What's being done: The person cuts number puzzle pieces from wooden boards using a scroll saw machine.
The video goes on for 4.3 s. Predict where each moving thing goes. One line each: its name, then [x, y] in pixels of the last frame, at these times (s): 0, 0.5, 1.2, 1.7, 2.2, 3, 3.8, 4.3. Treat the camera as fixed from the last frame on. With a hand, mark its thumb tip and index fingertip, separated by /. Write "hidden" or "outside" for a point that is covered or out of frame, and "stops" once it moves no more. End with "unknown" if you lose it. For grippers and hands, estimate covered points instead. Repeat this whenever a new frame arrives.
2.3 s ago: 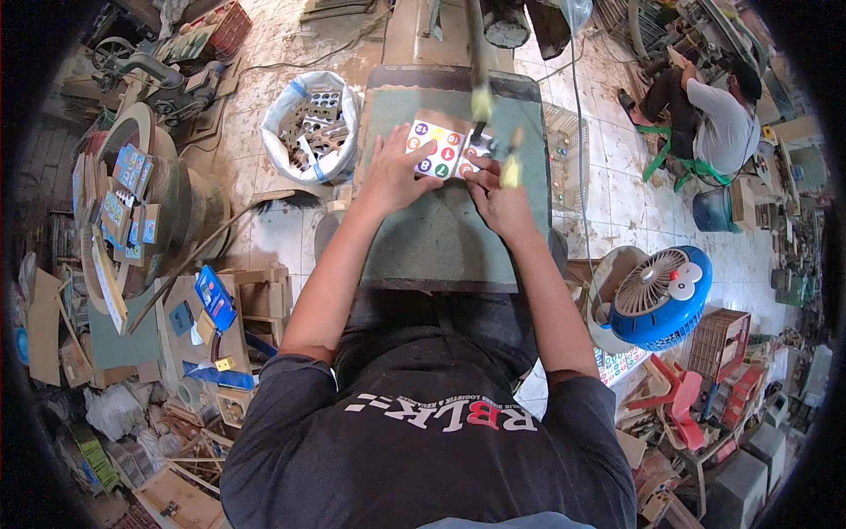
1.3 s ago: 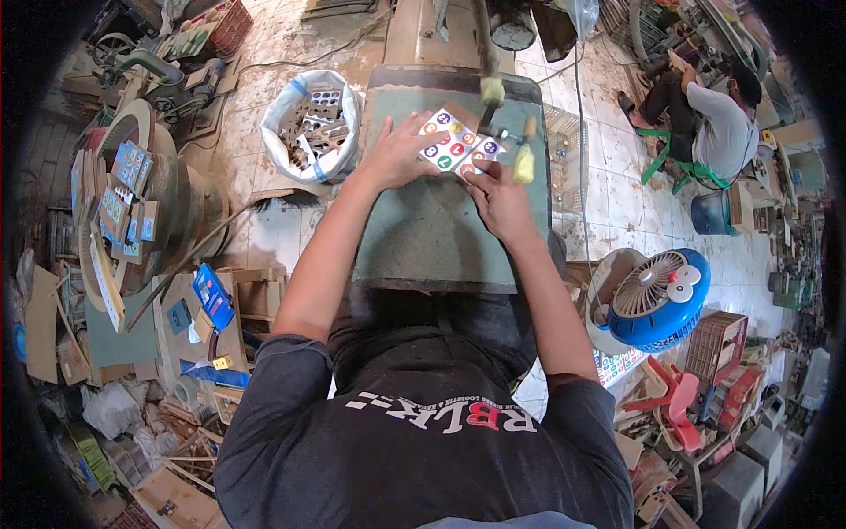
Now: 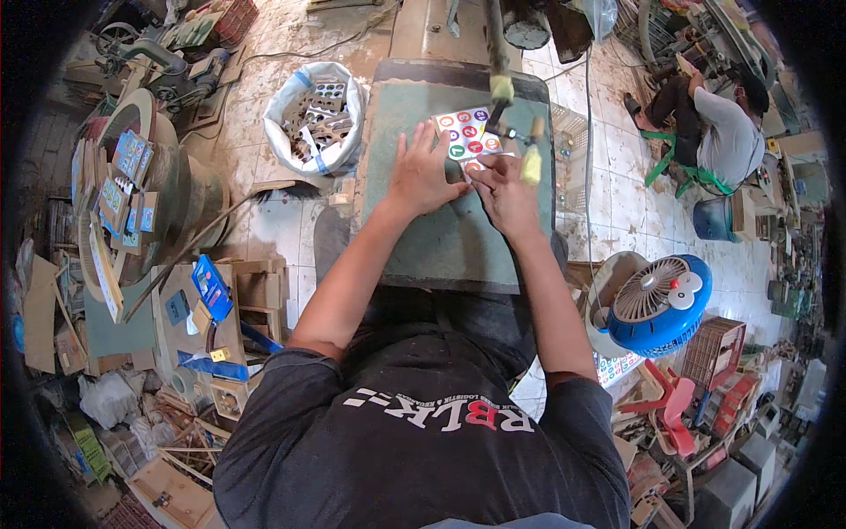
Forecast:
wooden board with colorful number circles: [469, 139] [475, 141] [480, 142] [481, 140] [494, 150] [498, 195] [494, 231] [401, 239]
small round orange number piece: [472, 168] [473, 169] [472, 168] [473, 168] [473, 173] [465, 209] [465, 209] hidden
left hand: [465, 188]/[444, 131] [461, 187]/[450, 127] [461, 186]/[453, 125] [462, 185]/[455, 126] [456, 192]/[472, 133] [444, 217]/[443, 183] [434, 232]/[432, 216] [363, 229]/[363, 219]
right hand: [478, 184]/[474, 173] [476, 182]/[470, 172] [475, 182]/[471, 171] [476, 181]/[471, 170] [472, 189]/[472, 178] [483, 232]/[508, 186] [487, 276]/[506, 223] [468, 212]/[468, 200]

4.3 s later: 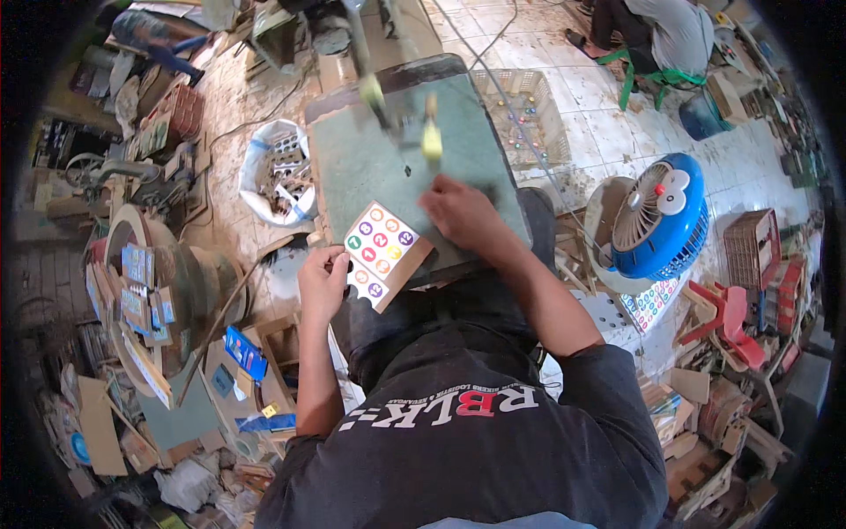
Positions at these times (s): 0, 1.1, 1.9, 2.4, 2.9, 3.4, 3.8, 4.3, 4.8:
wooden board with colorful number circles: [383, 254] [426, 211] [442, 182] [436, 169] [431, 161] [432, 155] [426, 151] stops
left hand: [345, 257]/[344, 249] [391, 244]/[379, 209] [409, 211]/[403, 176] [401, 192]/[397, 158] [406, 190]/[394, 161] [397, 180]/[396, 157] [401, 182]/[394, 161] [404, 182]/[393, 163] [412, 184]/[395, 165]
right hand: [430, 206]/[427, 195] [495, 239]/[501, 212] [445, 229]/[441, 180] [431, 212]/[436, 168] [429, 206]/[434, 163] [422, 193]/[437, 148] [427, 189]/[430, 147] [430, 186]/[422, 146] [440, 198]/[433, 151]

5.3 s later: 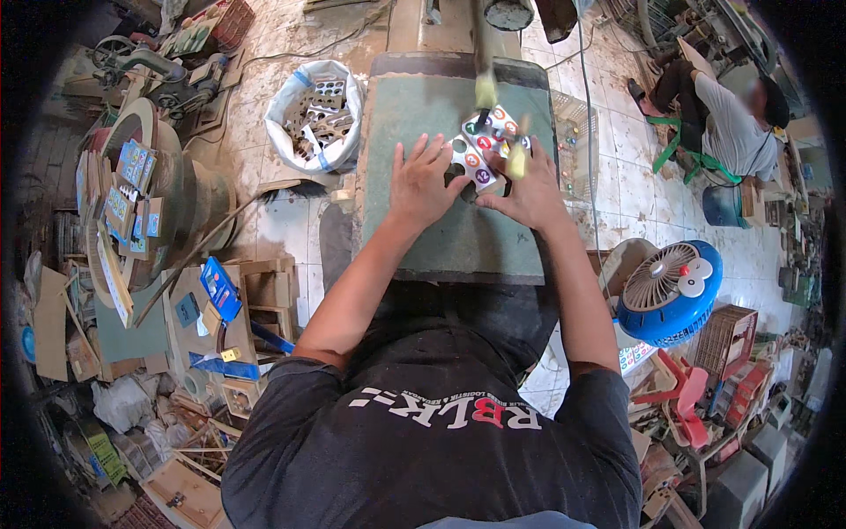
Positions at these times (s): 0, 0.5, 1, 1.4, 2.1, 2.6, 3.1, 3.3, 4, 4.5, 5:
wooden board with colorful number circles: [488, 151] [489, 154] [489, 154] [490, 157] [488, 158] [485, 162] [478, 168] [476, 169] [472, 172] stops
left hand: [464, 181]/[447, 147] [459, 180]/[450, 145] [456, 177]/[452, 139] [453, 176]/[453, 138] [455, 194]/[452, 140] [451, 194]/[457, 138] [449, 192]/[461, 137] [445, 190]/[461, 137] [445, 187]/[455, 151] [437, 182]/[456, 150] [476, 231]/[446, 169]
right hand: [479, 205]/[489, 157] [476, 201]/[487, 159] [472, 200]/[482, 158] [472, 201]/[481, 159] [469, 198]/[479, 159] [469, 200]/[481, 155] [475, 203]/[478, 154] [469, 203]/[477, 156] [470, 202]/[478, 156] [462, 202]/[478, 157] [473, 184]/[477, 158]

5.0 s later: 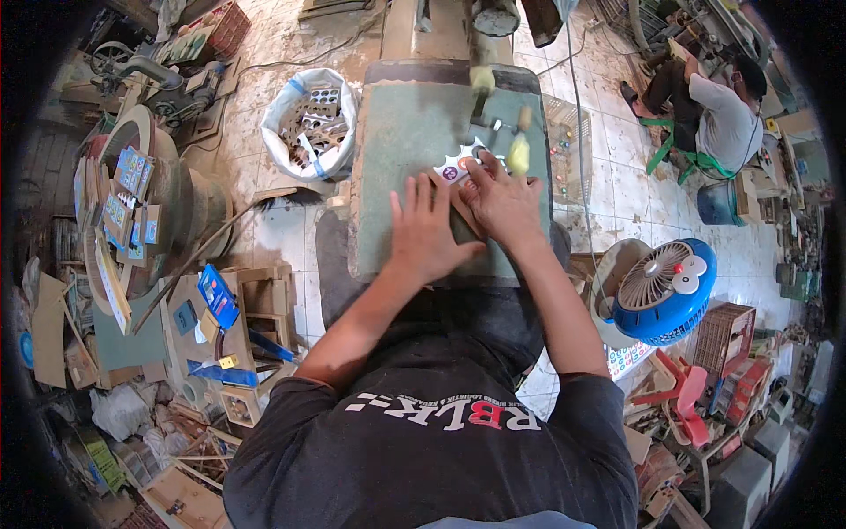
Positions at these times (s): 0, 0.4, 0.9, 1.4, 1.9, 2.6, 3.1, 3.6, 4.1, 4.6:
wooden board with colorful number circles: [464, 181] [464, 188] [464, 190] [464, 192] [460, 190] [455, 192] [448, 191] [452, 188] [448, 184] [445, 181]
left hand: [470, 236]/[440, 175] [467, 240]/[437, 173] [441, 238]/[433, 167] [447, 240]/[432, 169] [438, 234]/[431, 163] [417, 226]/[435, 158] [403, 216]/[428, 166] [462, 239]/[433, 180] [447, 234]/[432, 174] [436, 230]/[429, 170]
right hand: [467, 190]/[470, 163] [466, 191]/[471, 166] [465, 196]/[472, 166] [467, 202]/[472, 168] [467, 199]/[473, 165] [465, 200]/[473, 166] [454, 198]/[468, 167] [469, 208]/[470, 168] [467, 208]/[475, 171] [465, 215]/[472, 169]

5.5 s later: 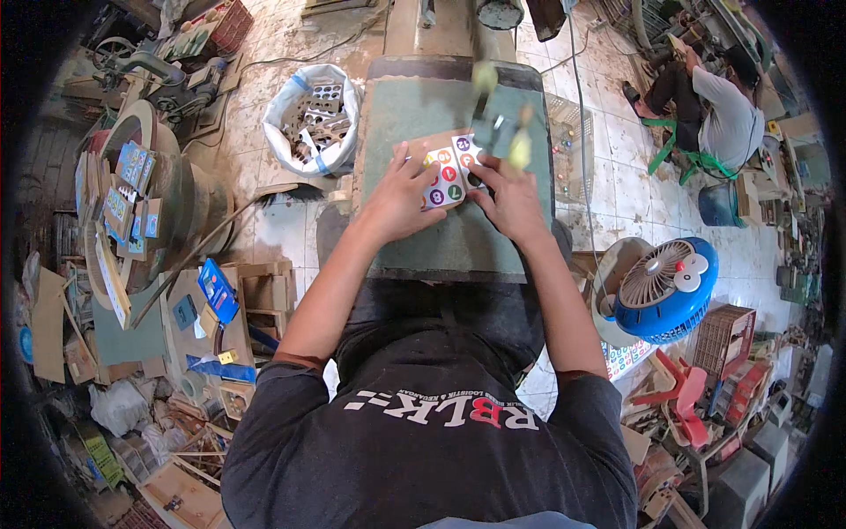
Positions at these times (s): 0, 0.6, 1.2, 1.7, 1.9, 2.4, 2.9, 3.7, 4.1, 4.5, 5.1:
wooden board with colorful number circles: [444, 169] [441, 165] [441, 160] [442, 154] [443, 152] [443, 149] [445, 144] [446, 142] [449, 139] [450, 138] [455, 136]
left hand: [433, 215]/[436, 168] [427, 206]/[438, 160] [427, 204]/[436, 159] [436, 195]/[437, 154] [431, 192]/[437, 152] [425, 186]/[440, 148] [422, 180]/[440, 145] [453, 190]/[425, 145] [447, 187]/[432, 140] [443, 183]/[437, 137] [440, 180]/[444, 140]
right hand: [470, 196]/[471, 165] [471, 192]/[472, 164] [470, 192]/[470, 165] [469, 191]/[469, 166] [468, 192]/[470, 165] [467, 195]/[468, 164] [461, 193]/[469, 164] [473, 181]/[477, 154] [470, 181]/[472, 163] [470, 182]/[471, 164] [480, 180]/[467, 163]

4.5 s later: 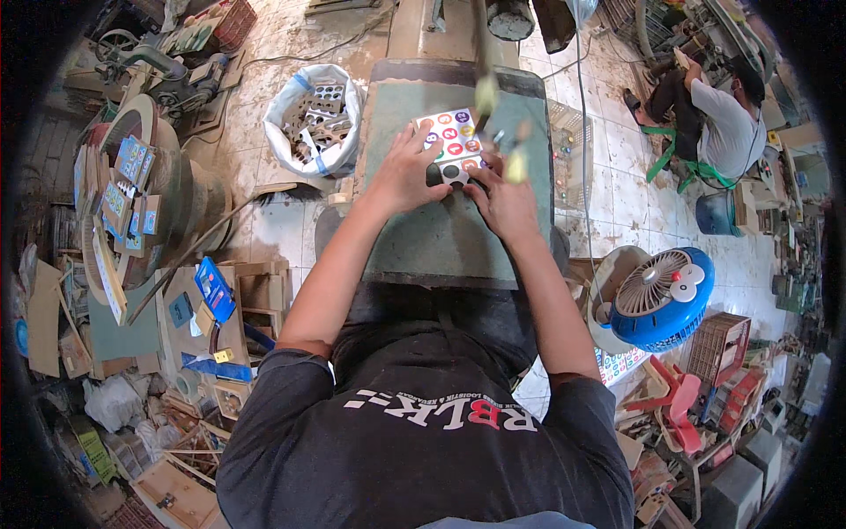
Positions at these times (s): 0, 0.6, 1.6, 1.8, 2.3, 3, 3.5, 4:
wooden board with colorful number circles: [452, 143] [457, 142] [467, 141] [467, 140] [468, 142] [483, 155] stops
left hand: [443, 188]/[439, 142] [441, 185]/[446, 145] [435, 178]/[452, 160] [435, 176]/[450, 159] [454, 178]/[446, 148] [444, 164]/[466, 145] [449, 194]/[468, 152] [442, 188]/[467, 146]
right hand: [470, 188]/[472, 169] [480, 185]/[468, 168] [477, 187]/[468, 169] [477, 186]/[468, 168] [479, 184]/[470, 165] [479, 207]/[472, 166] [463, 201]/[468, 165] [463, 194]/[469, 159]

